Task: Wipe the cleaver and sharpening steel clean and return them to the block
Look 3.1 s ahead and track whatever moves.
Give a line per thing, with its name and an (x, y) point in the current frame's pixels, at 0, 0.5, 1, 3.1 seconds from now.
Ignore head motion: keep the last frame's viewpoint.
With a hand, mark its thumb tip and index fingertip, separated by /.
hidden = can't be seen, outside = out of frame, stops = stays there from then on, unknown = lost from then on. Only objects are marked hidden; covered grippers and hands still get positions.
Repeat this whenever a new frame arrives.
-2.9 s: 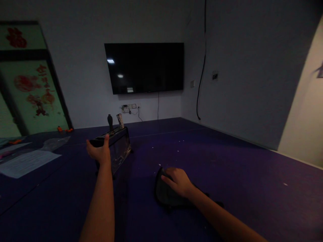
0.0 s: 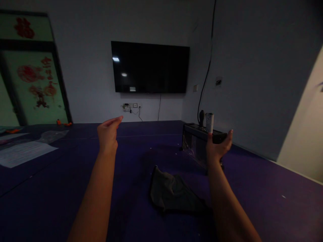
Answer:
left hand: (122, 117)/(120, 117) (111, 114)/(121, 119) (120, 117)/(118, 121) (123, 115)/(123, 119)
right hand: (209, 134)/(232, 131) (204, 133)/(228, 132) (201, 119)/(212, 113) (211, 130)/(213, 138)

